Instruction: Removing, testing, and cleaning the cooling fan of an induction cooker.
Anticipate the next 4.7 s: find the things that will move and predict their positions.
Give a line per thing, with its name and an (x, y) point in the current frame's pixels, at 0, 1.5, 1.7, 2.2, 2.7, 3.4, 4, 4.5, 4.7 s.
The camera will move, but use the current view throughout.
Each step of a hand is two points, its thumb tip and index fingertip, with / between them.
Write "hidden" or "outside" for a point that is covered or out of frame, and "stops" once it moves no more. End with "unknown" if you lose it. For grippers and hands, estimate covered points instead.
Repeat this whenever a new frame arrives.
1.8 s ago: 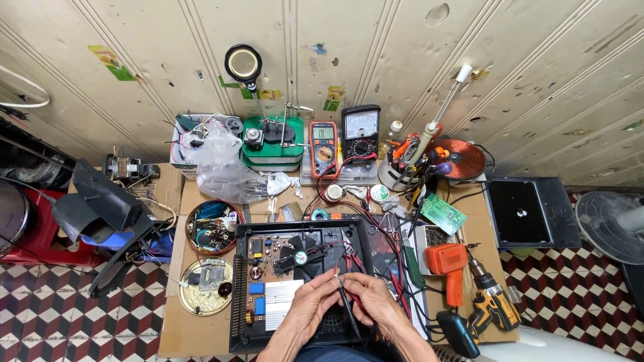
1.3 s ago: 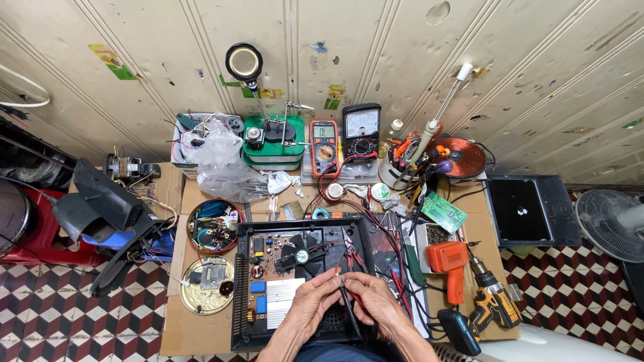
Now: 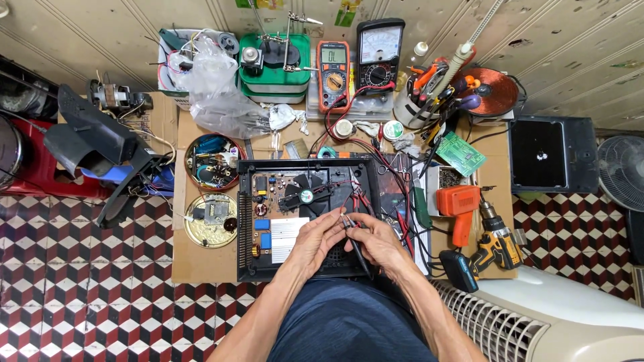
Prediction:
left hand: (333, 214)/(344, 210) (342, 224)/(347, 213) (341, 222)/(345, 212) (341, 221)/(345, 212) (342, 222)/(345, 212) (339, 221)/(343, 211) (339, 217)/(344, 208) stops
right hand: (349, 232)/(346, 217) (351, 233)/(345, 220) (350, 230)/(345, 219) (355, 225)/(344, 221) (355, 224)/(344, 220) (352, 223)/(341, 220) (352, 218)/(341, 218) stops

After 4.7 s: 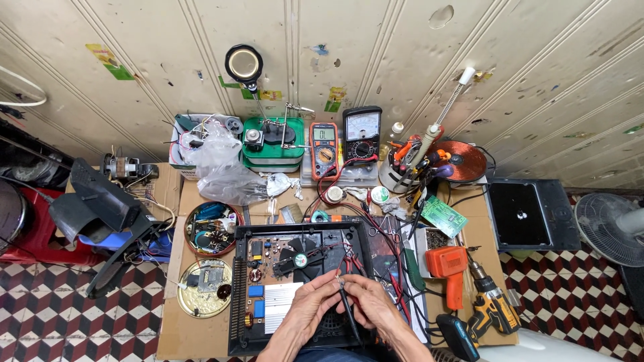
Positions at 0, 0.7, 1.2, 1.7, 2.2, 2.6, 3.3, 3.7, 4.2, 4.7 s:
black cooling fan with round sticker: (300, 260) (300, 260) (296, 265) (302, 255) (334, 257) (351, 262) (354, 267) (355, 269) (347, 265) (336, 270)
red and black multimeter probes: (348, 309) (385, 284) (397, 303) stops
left hand: (335, 282)/(340, 273) (342, 288)/(344, 298) (279, 300)/(275, 292) (282, 275)/(275, 269) (325, 264)/(335, 257) (343, 270)/(352, 259) (345, 271)/(353, 265) (345, 271)/(356, 270) (341, 268)/(351, 266) (327, 271)/(333, 274)
right hand: (347, 283)/(338, 281) (367, 269)/(372, 252) (303, 277)/(299, 255) (299, 269)/(304, 245) (351, 265)/(354, 236) (358, 272)/(361, 233) (374, 267)/(371, 233) (373, 262)/(371, 228) (375, 292)/(365, 275) outside

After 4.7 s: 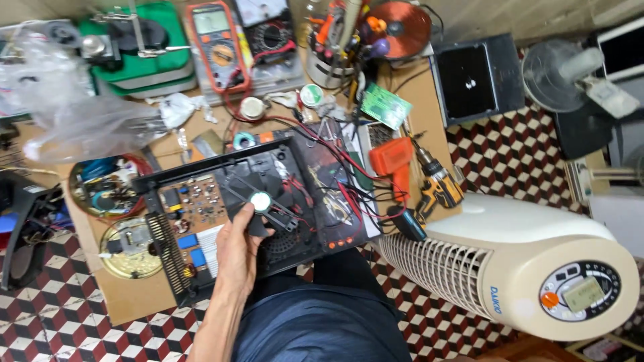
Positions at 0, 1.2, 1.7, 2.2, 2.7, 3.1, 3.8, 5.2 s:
black cooling fan with round sticker: (261, 202) (255, 210) (259, 215) (262, 213) (261, 221) (264, 223) (268, 222) (273, 224)
green-handled utility knife: (360, 174) (342, 188) (339, 167) (317, 189) (309, 194) (309, 196) (312, 201) (318, 202)
left hand: (248, 208)/(258, 208) (241, 221)/(244, 214) (239, 214)/(254, 200) (249, 214)/(267, 212) (249, 222)/(264, 217) (251, 221)/(268, 219) (256, 218)/(275, 222) (260, 218)/(277, 224)
right hand: (412, 348)/(396, 323) (334, 174)/(332, 173) (347, 134)/(341, 129) (310, 197)/(294, 168) (296, 208)/(285, 188) (298, 212)/(290, 194) (302, 211)/(297, 203) (303, 210)/(314, 215)

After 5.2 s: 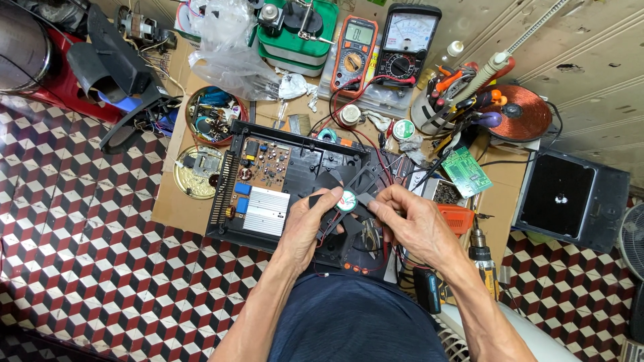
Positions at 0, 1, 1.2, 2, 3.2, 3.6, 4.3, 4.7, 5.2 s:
black cooling fan with round sticker: (346, 201) (356, 205) (358, 206) (360, 207) (353, 205) (355, 206) (363, 212) stops
green-handled utility knife: (389, 208) (395, 213) (395, 212) (392, 213) (394, 211) (395, 215) (397, 219) (396, 222) (408, 231)
left hand: (337, 191)/(345, 205) (348, 195)/(356, 205) (353, 200)/(358, 211) (353, 207)/(352, 203) (345, 199)/(348, 202) (349, 201)/(351, 206) (357, 207)/(357, 207) (357, 208)/(359, 207) (364, 214)/(360, 204)
right hand: (375, 206)/(379, 217) (371, 210)/(379, 216) (371, 210)/(378, 214) (387, 200)/(392, 203) (375, 208)/(380, 200) (373, 209)/(378, 203) (373, 213)/(380, 210) (374, 214)/(385, 211) (375, 212)/(386, 212)

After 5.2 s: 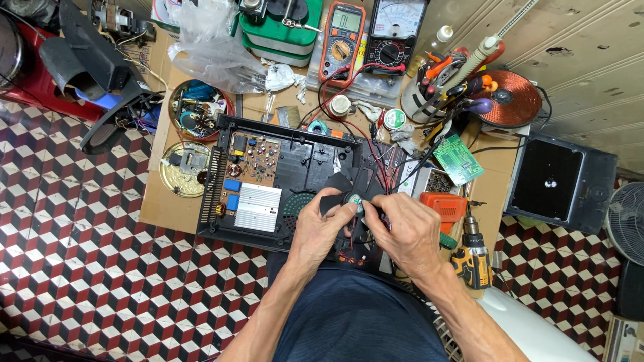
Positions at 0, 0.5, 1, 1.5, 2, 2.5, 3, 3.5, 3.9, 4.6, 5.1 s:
black cooling fan with round sticker: (355, 203) (355, 199) (356, 198) (335, 183) (334, 182) (344, 183) (347, 182) (352, 188) (341, 183) (314, 191) (332, 190)
green-handled utility knife: (401, 222) (411, 218) (414, 218) (419, 223) (388, 221) (388, 221) (388, 221) (388, 221) (388, 221) (384, 213) (380, 208)
left hand: (355, 206)/(351, 196) (357, 205)/(351, 193) (357, 204)/(353, 193) (332, 191)/(334, 183) (331, 194)/(330, 181) (344, 194)/(335, 176) (345, 194)/(336, 176) (352, 200)/(342, 181) (342, 192)/(333, 178) (313, 201)/(308, 187) (328, 200)/(325, 182)
right hand: (366, 204)/(377, 204) (367, 204)/(377, 208) (366, 206)/(375, 207) (401, 203)/(409, 201) (390, 179)/(396, 164) (354, 190)/(354, 167) (378, 183)/(379, 170) (379, 180)/(376, 167) (394, 178)/(392, 167) (391, 201)/(391, 194) (377, 191)/(365, 197)

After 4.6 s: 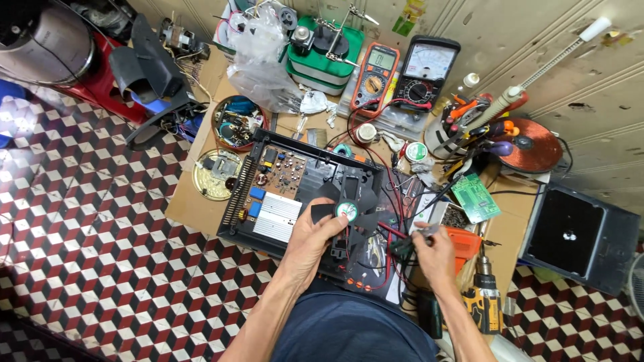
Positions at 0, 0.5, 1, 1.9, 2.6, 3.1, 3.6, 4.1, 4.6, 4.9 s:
black cooling fan with round sticker: (346, 212) (362, 213) (363, 216) (369, 218) (376, 221) (376, 222) stops
green-handled utility knife: (404, 246) (407, 236) (401, 226) (401, 229) (413, 248) (417, 249) (421, 246) stops
left hand: (345, 221)/(341, 207) (359, 221)/(356, 205) (359, 221)/(357, 204) (368, 223)/(364, 207) (377, 228)/(372, 212) stops
right hand: (413, 237)/(413, 230) (405, 221)/(393, 226) (389, 219)/(388, 218) (382, 223)/(390, 220) (383, 229)/(396, 235) (384, 230)/(397, 237) (383, 233)/(397, 239) (382, 235)/(394, 241) stops

